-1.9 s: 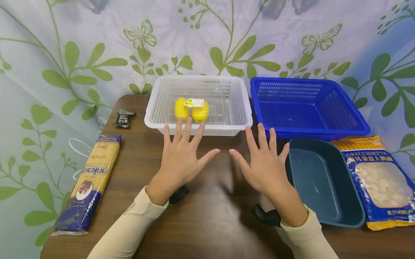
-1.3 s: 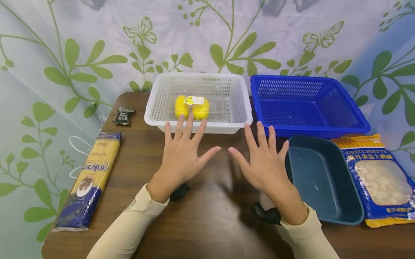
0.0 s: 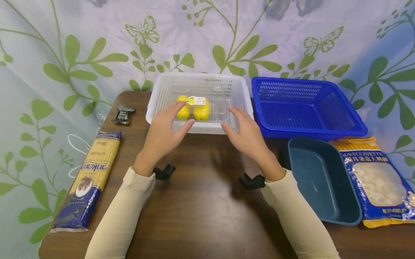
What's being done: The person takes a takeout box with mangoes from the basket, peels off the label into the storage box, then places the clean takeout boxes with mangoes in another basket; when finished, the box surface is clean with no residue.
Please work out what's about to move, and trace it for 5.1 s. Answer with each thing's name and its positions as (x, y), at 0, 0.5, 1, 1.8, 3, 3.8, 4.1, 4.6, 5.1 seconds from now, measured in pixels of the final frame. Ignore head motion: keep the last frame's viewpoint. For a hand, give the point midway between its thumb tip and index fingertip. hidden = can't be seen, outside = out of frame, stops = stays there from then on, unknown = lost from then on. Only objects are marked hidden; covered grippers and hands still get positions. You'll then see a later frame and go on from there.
clear plastic takeout box with two mangoes: (200, 105) (200, 105) (200, 105) (199, 106) (206, 94) (213, 99) (216, 115) (219, 150) (217, 171)
white and yellow mango label: (196, 101) (196, 101) (196, 101) (196, 101) (206, 86) (212, 91) (217, 108) (219, 145) (217, 166)
left hand: (193, 112) (166, 102) (160, 106) (163, 110) stops
right hand: (228, 115) (227, 103) (224, 102) (223, 103) (234, 94) (250, 98) (259, 111) (262, 147) (255, 167)

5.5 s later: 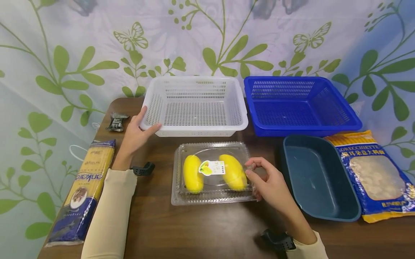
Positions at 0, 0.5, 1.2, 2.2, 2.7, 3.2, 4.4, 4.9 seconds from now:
left hand: (154, 115) (154, 115) (145, 112) (182, 164) (187, 167) (190, 169) stops
right hand: (249, 169) (250, 172) (248, 172) (250, 173) (251, 174) (253, 177) (227, 173) (227, 174)

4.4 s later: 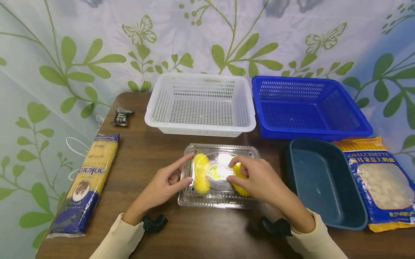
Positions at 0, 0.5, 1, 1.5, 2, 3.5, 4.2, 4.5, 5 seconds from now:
white and yellow mango label: (220, 172) (219, 172) (208, 233) (195, 235) (195, 235) (258, 202) (319, 175) (326, 178) (317, 181)
right hand: (232, 175) (232, 175) (231, 177) (207, 241) (201, 236) (263, 206) (325, 179) (333, 182) (324, 185)

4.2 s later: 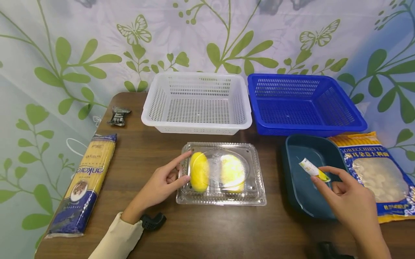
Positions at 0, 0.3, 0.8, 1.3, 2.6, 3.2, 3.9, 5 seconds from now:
clear plastic takeout box with two mangoes: (220, 173) (220, 173) (221, 173) (221, 173) (221, 173) (222, 173) (230, 176) (257, 111)
white and yellow mango label: (314, 170) (321, 173) (313, 176) (312, 183) stops
left hand: (191, 167) (192, 167) (192, 167) (192, 166) (193, 166) (192, 166) (197, 162) (226, 94)
right hand: (320, 174) (328, 177) (320, 180) (328, 175) (336, 126) stops

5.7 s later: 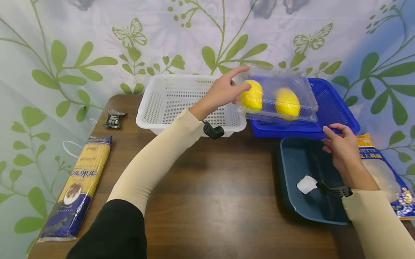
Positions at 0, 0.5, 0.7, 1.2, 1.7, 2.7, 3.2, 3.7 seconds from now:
clear plastic takeout box with two mangoes: (278, 96) (297, 89) (295, 94) (291, 104) (292, 104) (288, 109) stops
left hand: (255, 76) (270, 76) (271, 80) (273, 91) (270, 99) (262, 138) (209, 150) (194, 160)
right hand: (330, 126) (331, 127) (331, 127) (332, 125) (330, 124) (328, 128) (281, 137) (245, 159)

